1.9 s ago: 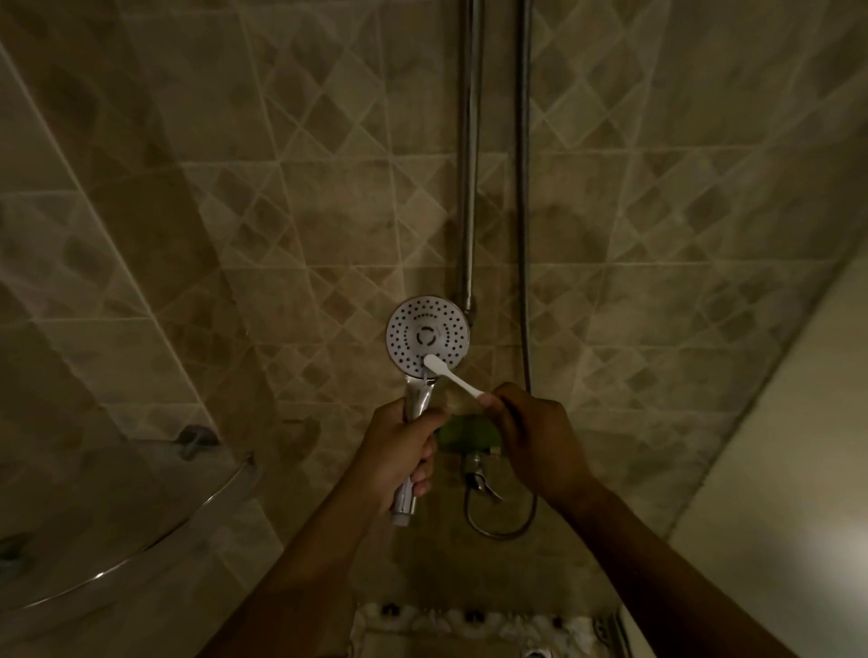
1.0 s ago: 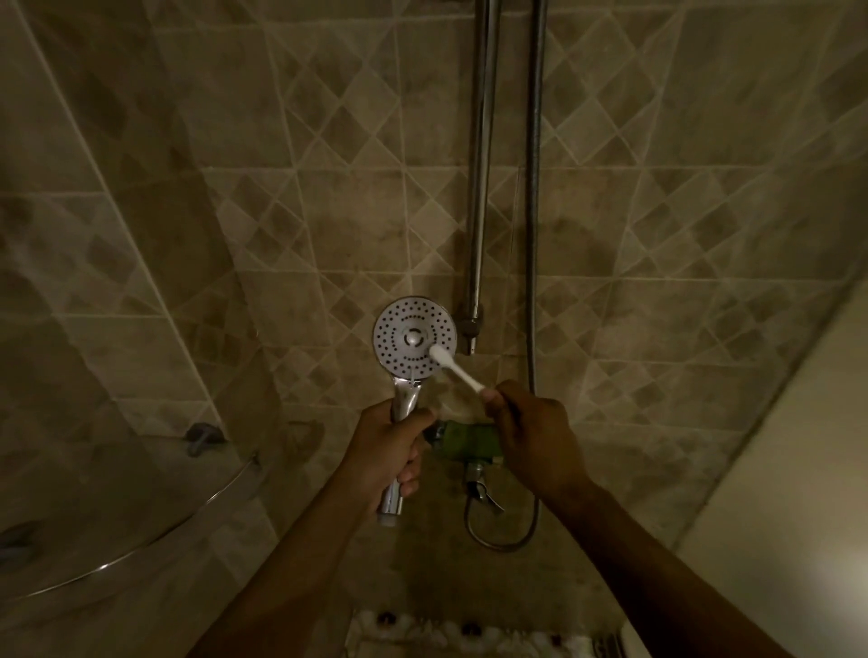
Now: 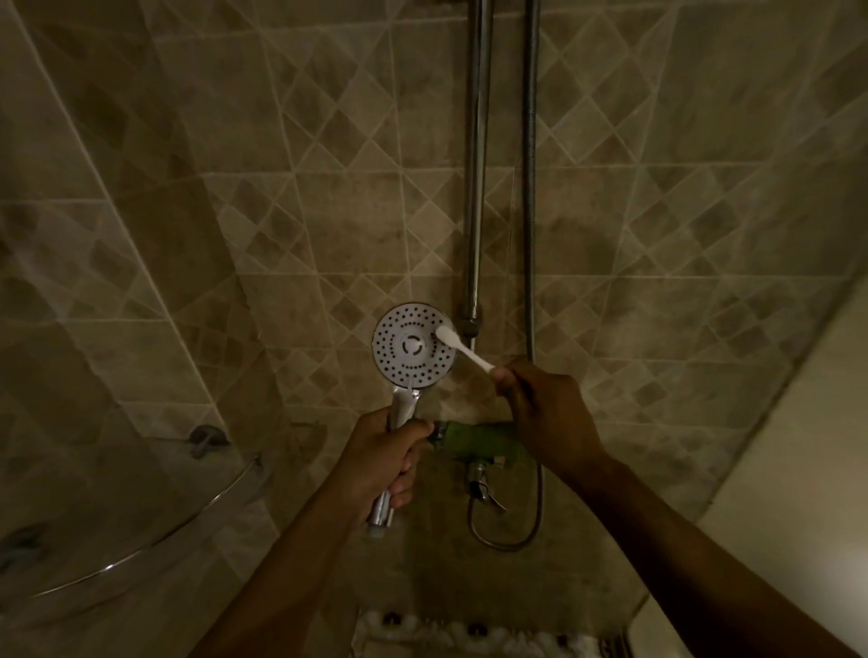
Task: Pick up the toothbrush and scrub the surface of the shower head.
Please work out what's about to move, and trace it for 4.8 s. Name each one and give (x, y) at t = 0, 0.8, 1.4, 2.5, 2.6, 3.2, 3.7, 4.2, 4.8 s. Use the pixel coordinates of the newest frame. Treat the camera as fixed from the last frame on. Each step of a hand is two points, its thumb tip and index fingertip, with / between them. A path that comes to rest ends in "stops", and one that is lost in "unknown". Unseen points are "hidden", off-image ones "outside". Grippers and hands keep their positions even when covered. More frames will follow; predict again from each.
white toothbrush: (480, 361) (481, 338) (479, 331) (460, 332) (439, 363) (434, 361) (449, 340) (449, 337) (434, 377)
left hand: (430, 427)/(415, 439) (425, 426)/(406, 443) (426, 417)/(406, 436) (422, 422)/(411, 434) (422, 421)/(411, 431) (418, 420)/(406, 434) (417, 420)/(401, 434) (420, 417)/(408, 431) (422, 410)/(412, 425)
right hand: (500, 369)/(495, 388) (503, 346)/(499, 369) (497, 340)/(493, 360) (474, 348)/(473, 367) (455, 369)/(454, 387) (453, 362)/(456, 382) (468, 346)/(468, 372) (465, 340)/(466, 364) (449, 380)/(452, 393)

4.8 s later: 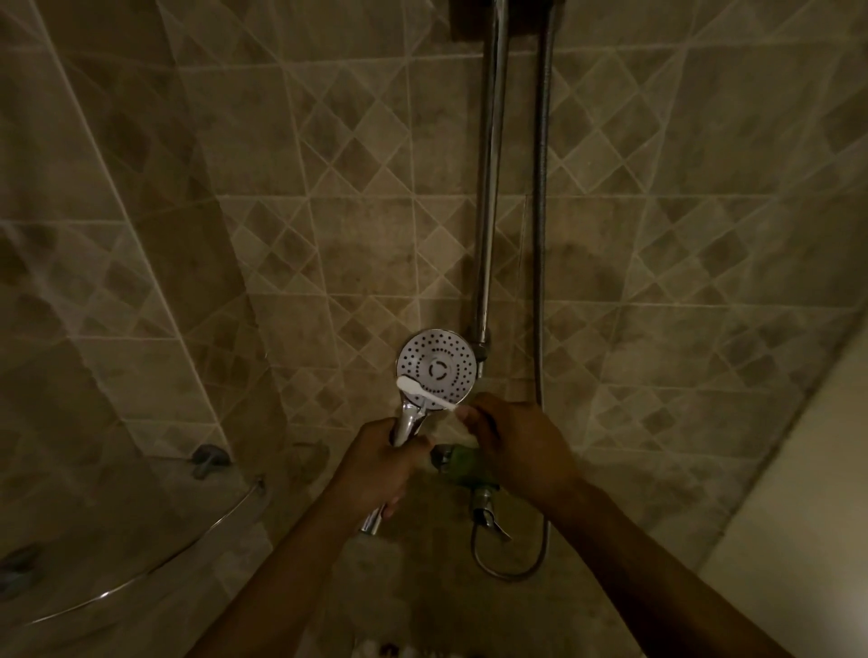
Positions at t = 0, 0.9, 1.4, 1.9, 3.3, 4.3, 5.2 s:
chrome handheld shower head: (414, 411) (410, 415) (408, 422) (399, 426) (410, 421) (417, 429) (423, 433)
white toothbrush: (443, 403) (465, 403) (455, 410) (482, 384) (494, 383) (469, 399) (481, 382)
left hand: (431, 436)/(421, 451) (432, 443)/(415, 459) (426, 451)/(413, 464) (420, 452)/(403, 469) (429, 446)/(412, 460) (433, 454)/(418, 469) (439, 457)/(423, 471)
right hand: (460, 407)/(461, 419) (482, 411)/(483, 429) (475, 414)/(478, 433) (497, 395)/(497, 415) (507, 394)/(507, 416) (495, 405)/(495, 426) (503, 388)/(505, 409)

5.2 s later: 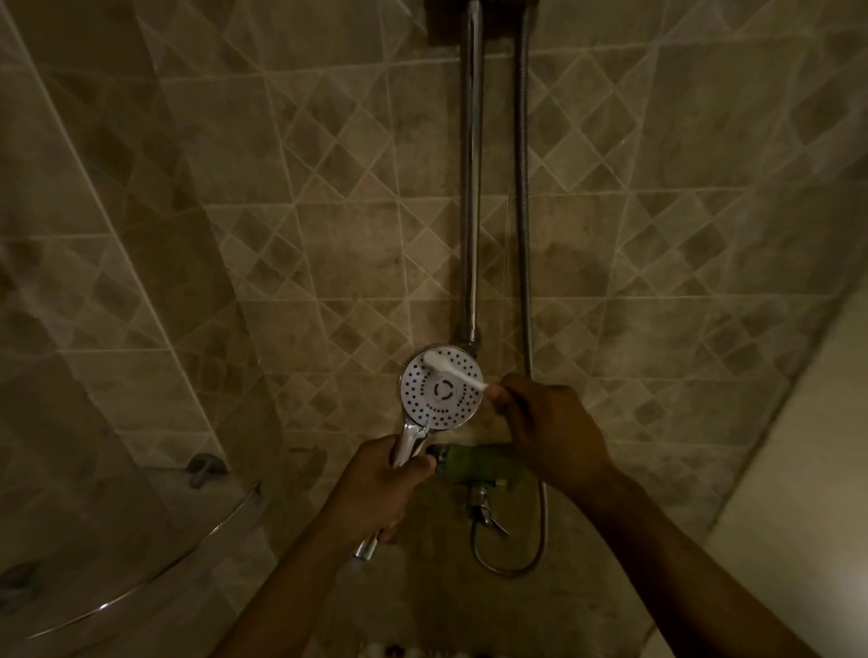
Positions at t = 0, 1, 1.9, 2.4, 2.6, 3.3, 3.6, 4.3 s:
white toothbrush: (469, 380) (465, 379) (461, 418) (498, 390) (473, 419) (477, 388) (471, 381) (486, 366)
left hand: (432, 456)/(416, 470) (435, 452)/(422, 461) (428, 450)/(415, 465) (445, 446)/(430, 464) (448, 445)/(428, 470) (442, 451)/(422, 476) stops
right hand: (490, 386)/(494, 406) (485, 387)/(485, 404) (488, 419)/(491, 436) (521, 402)/(513, 419) (499, 423)/(496, 441) (507, 387)/(503, 402) (497, 389)/(492, 404) (505, 381)/(501, 401)

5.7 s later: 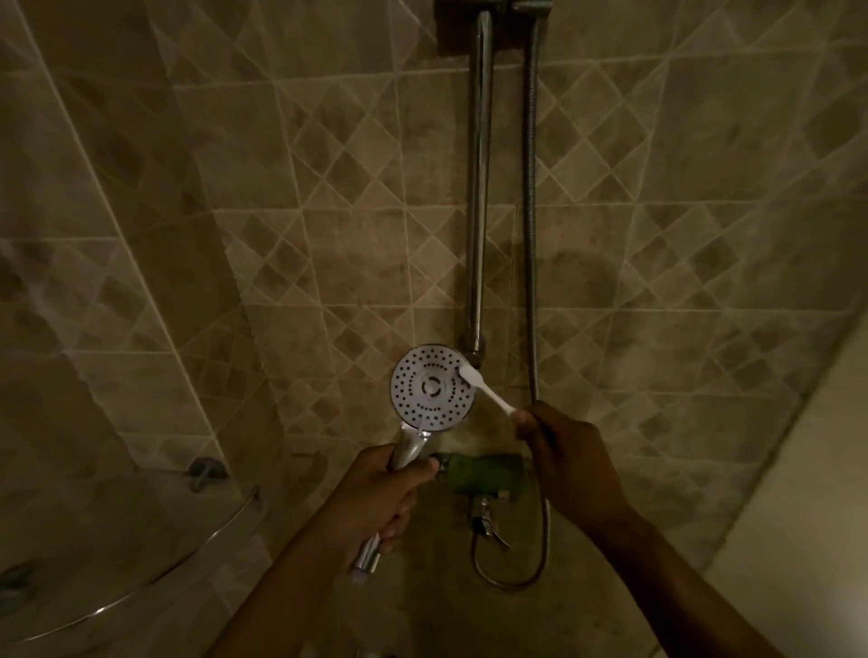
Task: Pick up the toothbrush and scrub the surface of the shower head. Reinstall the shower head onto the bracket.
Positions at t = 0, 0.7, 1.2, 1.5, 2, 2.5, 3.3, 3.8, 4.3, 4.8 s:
chrome handheld shower head: (415, 436) (421, 426) (413, 427) (408, 428) (368, 437) (135, 515) outside outside (128, 402) (335, 115)
white toothbrush: (500, 402) (473, 427) (460, 435) (462, 439) (451, 412) (223, 459) (55, 578) (63, 582) (152, 543) (152, 543)
left hand: (435, 462)/(426, 476) (444, 454)/(424, 479) (436, 455)/(417, 478) (432, 455)/(415, 476) (392, 464)/(373, 489) (187, 528)/(166, 563) outside outside (167, 423)/(151, 445) (373, 152)/(357, 168)
right hand: (512, 424)/(504, 442) (497, 429)/(497, 452) (492, 434)/(490, 454) (488, 442)/(488, 460) (470, 422)/(462, 447) (280, 458)/(278, 480) (135, 543)/(133, 543) (147, 543)/(140, 544) (252, 328)/(269, 309) (476, 45)/(493, 31)

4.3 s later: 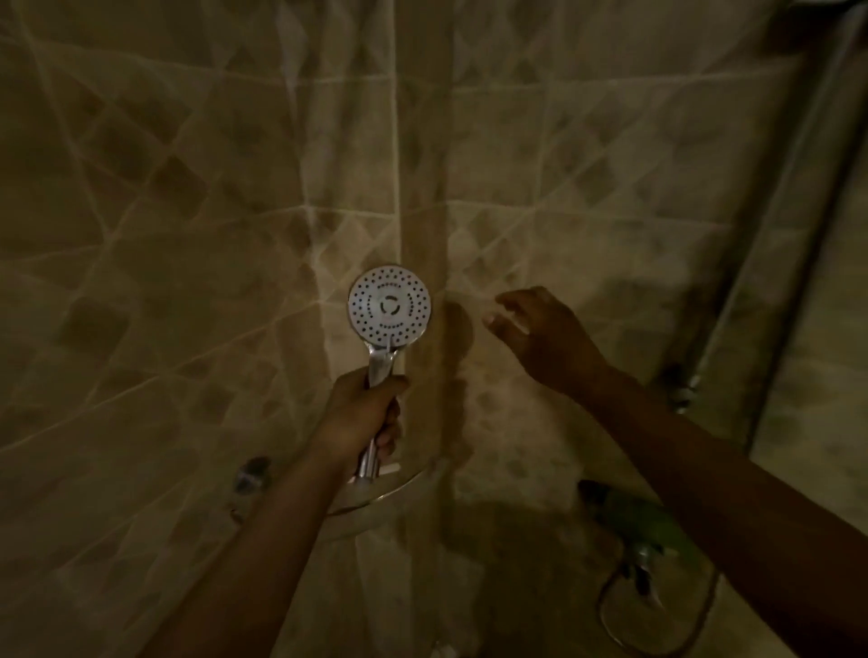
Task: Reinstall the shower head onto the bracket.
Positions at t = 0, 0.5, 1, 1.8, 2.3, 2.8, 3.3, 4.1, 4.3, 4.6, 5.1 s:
chrome handheld shower head: (382, 355) (652, 121) outside outside outside (719, 114) (616, 325) (555, 500) (553, 526) (554, 559) (570, 589)
metal shower hose: (773, 366) (773, 366) (777, 399) (786, 389) (849, 364) (840, 468) (722, 557) outside outside outside outside
left hand: (405, 381)/(393, 397) (678, 160)/(660, 176) outside/(789, 13) (824, 17)/(802, 38) (823, 20)/(796, 41) (741, 155)/(725, 177) (630, 362)/(620, 378) (568, 534)/(557, 543) (566, 563)/(555, 570) (570, 594)/(559, 604) (590, 623)/(579, 631)
right hand: (488, 314)/(496, 300) (865, 45)/outside outside outside outside outside (743, 379)/(737, 393) (664, 578)/(648, 598) (665, 610)/(644, 628) (685, 657)/outside (675, 617)/(653, 620)

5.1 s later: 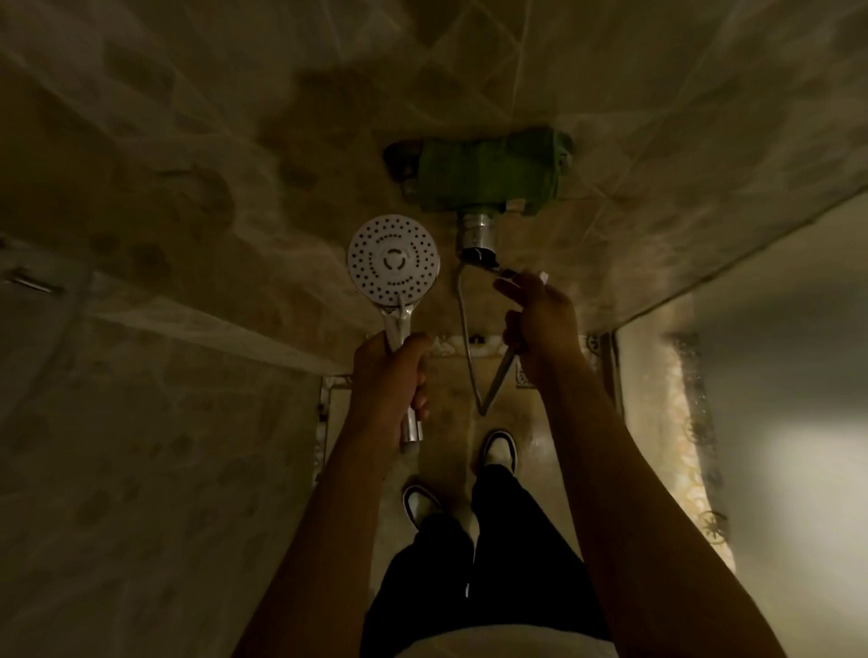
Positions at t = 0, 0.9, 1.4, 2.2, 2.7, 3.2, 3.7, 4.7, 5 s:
chrome handheld shower head: (396, 315) (405, 310) (412, 312) (412, 321) (458, 355) (567, 322) (611, 312) (601, 323) (599, 324)
metal shower hose: (484, 410) (483, 385) (483, 391) (483, 396) (519, 425) (578, 391) (613, 377) (611, 369) (611, 370)
left hand: (430, 337)/(416, 357) (439, 330)/(427, 350) (443, 333)/(434, 352) (445, 342)/(434, 358) (478, 376)/(471, 387) (581, 345)/(571, 354) (617, 336)/(609, 341) (605, 345)/(595, 351) (602, 349)/(593, 354)
right hand: (530, 274)/(508, 284) (520, 262)/(505, 275) (519, 264)/(506, 275) (524, 271)/(503, 280) (573, 316)/(542, 336) (623, 330)/(607, 358) (655, 312)/(644, 347) (643, 304)/(637, 338) (645, 312)/(648, 344)

